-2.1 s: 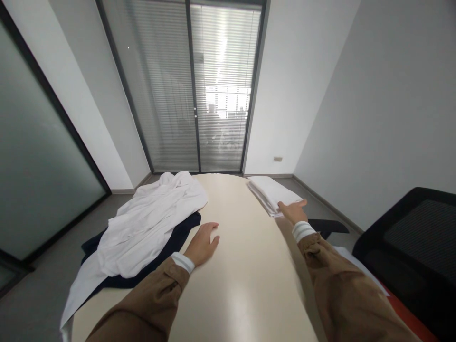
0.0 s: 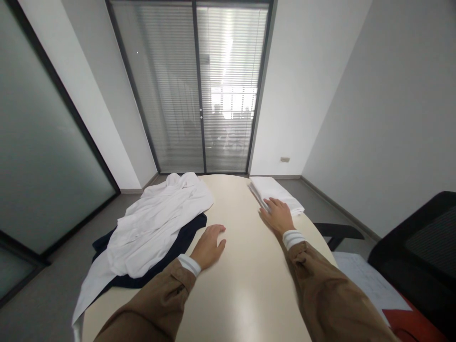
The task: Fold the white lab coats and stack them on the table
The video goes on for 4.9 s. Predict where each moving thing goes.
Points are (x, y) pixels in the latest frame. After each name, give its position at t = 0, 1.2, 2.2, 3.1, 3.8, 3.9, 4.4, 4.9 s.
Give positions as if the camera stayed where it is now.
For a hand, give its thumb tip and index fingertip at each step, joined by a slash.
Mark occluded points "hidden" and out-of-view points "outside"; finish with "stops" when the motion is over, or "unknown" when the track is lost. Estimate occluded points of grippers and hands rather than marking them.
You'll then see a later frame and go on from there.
white buttoned lab coat: (155, 219) (158, 218) (174, 214) (198, 221) (228, 239) (226, 238) (230, 230) (236, 246)
pale pinkish-white lab coat: (95, 278) (95, 278) (95, 278) (95, 278) (149, 224) (148, 225) (156, 213) hidden
left hand: (223, 240)/(227, 231) (189, 213)/(190, 210) (166, 196)/(165, 193) (236, 242)/(239, 243) (195, 228)/(191, 206) (195, 230)/(193, 208) (192, 208)/(190, 197) unknown
right hand: (262, 209)/(264, 200) (252, 224)/(247, 222) (253, 225)/(246, 223) (248, 228)/(238, 212) (262, 215)/(260, 211) (256, 217)/(257, 210) (261, 222)/(257, 222) (268, 218)/(259, 213)

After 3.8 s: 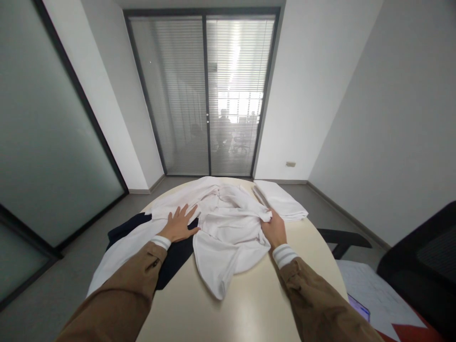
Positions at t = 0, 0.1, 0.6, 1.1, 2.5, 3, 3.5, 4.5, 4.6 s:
white buttoned lab coat: (229, 237) (228, 236) (231, 229) (237, 244) (234, 263) (234, 259) (230, 264) (229, 261) (230, 260)
pale pinkish-white lab coat: (157, 220) (155, 220) (163, 210) hidden (177, 205) stops
left hand: (199, 226)/(196, 206) (198, 228)/(197, 207) (196, 207)/(195, 197) unknown
right hand: (263, 217)/(261, 213) (257, 218)/(259, 211) (262, 223)/(258, 223) (269, 219)/(260, 214) (251, 221)/(255, 210) (276, 218)/(274, 215) (266, 222)/(265, 224) (269, 214)/(275, 205) (268, 217)/(273, 210)

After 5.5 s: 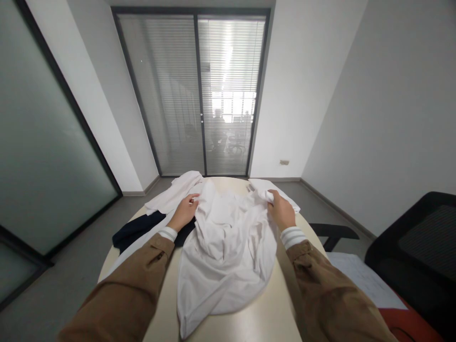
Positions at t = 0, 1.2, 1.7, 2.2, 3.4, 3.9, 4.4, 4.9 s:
white buttoned lab coat: (228, 245) (228, 241) (234, 245) (235, 246) (231, 234) (231, 238) (232, 244) (242, 250)
left hand: (201, 201)/(201, 197) (189, 209)/(178, 203) (188, 216)/(187, 221) unknown
right hand: (270, 204)/(268, 192) (271, 232)/(278, 236) (285, 241)/(291, 245) (273, 193)/(283, 187) (258, 189)/(266, 180) (262, 205)/(274, 192) unknown

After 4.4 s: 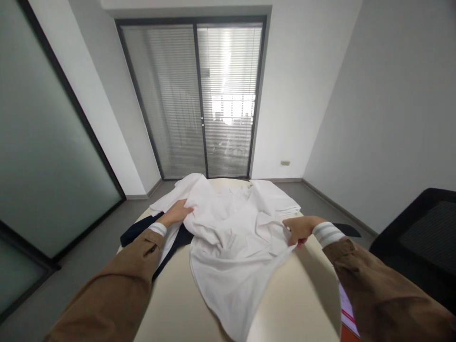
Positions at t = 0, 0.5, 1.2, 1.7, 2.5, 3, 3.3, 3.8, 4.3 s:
white buttoned lab coat: (235, 242) (244, 247) (246, 250) (245, 254) (248, 253) (246, 253) (240, 253) (233, 257) (229, 256)
left hand: (195, 209)/(194, 204) (206, 216)/(206, 204) (204, 209)/(202, 206) (201, 205)/(199, 206) (210, 224)/(213, 221) (213, 219)/(216, 213) (204, 214)/(204, 214) (188, 211)/(187, 215) (188, 206)/(189, 207)

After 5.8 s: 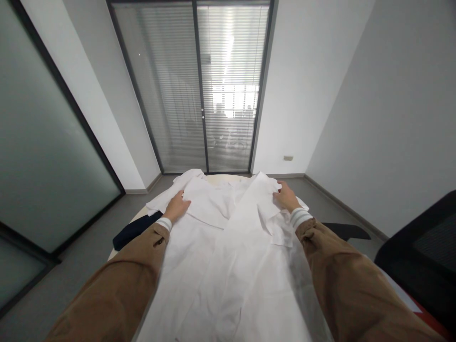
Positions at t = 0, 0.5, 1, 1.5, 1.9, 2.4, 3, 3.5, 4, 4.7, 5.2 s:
white buttoned lab coat: (229, 253) (234, 260) (237, 266) (236, 266) (236, 263) (234, 256) (234, 242) (233, 237) (234, 237) (233, 234) (234, 245)
left hand: (190, 202)/(185, 191) (225, 252)/(218, 246) (221, 244)/(221, 243) (222, 245)/(219, 246) (221, 246)/(219, 243) (221, 246)/(222, 243) (220, 243)/(222, 235) (221, 240)/(223, 228) (220, 237)/(225, 235) (218, 236)/(223, 235) (219, 241)/(223, 237)
right hand: (274, 194)/(278, 184) (279, 211)/(280, 206) (289, 216)/(282, 210) (293, 214)/(292, 211) (297, 214)/(294, 212) (300, 206)/(297, 202) (270, 181)/(271, 181) (275, 178)/(267, 173) (271, 179)/(270, 177) unknown

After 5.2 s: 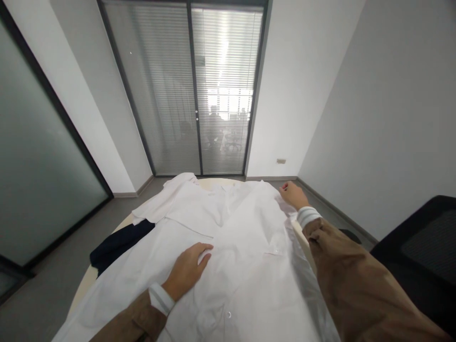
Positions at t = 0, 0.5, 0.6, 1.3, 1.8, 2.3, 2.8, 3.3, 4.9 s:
white buttoned lab coat: (225, 256) (228, 267) (229, 269) (229, 269) (229, 272) (229, 273) (229, 269) (225, 262) (227, 257)
left hand: (208, 254)/(212, 248) (207, 258)/(212, 250) (207, 258)/(212, 250) (209, 256)/(211, 248) (204, 270)/(207, 248) (203, 239)/(198, 238) (220, 230)/(213, 237) (219, 229)/(220, 230) (186, 194)/(184, 191)
right hand: (279, 191)/(281, 190) (280, 246)/(290, 258) (279, 241)/(287, 254) (282, 247)/(286, 249) (284, 250)/(284, 247) (281, 235)/(286, 246) (271, 205)/(269, 206) (250, 199)/(245, 199) (260, 199)/(261, 193)

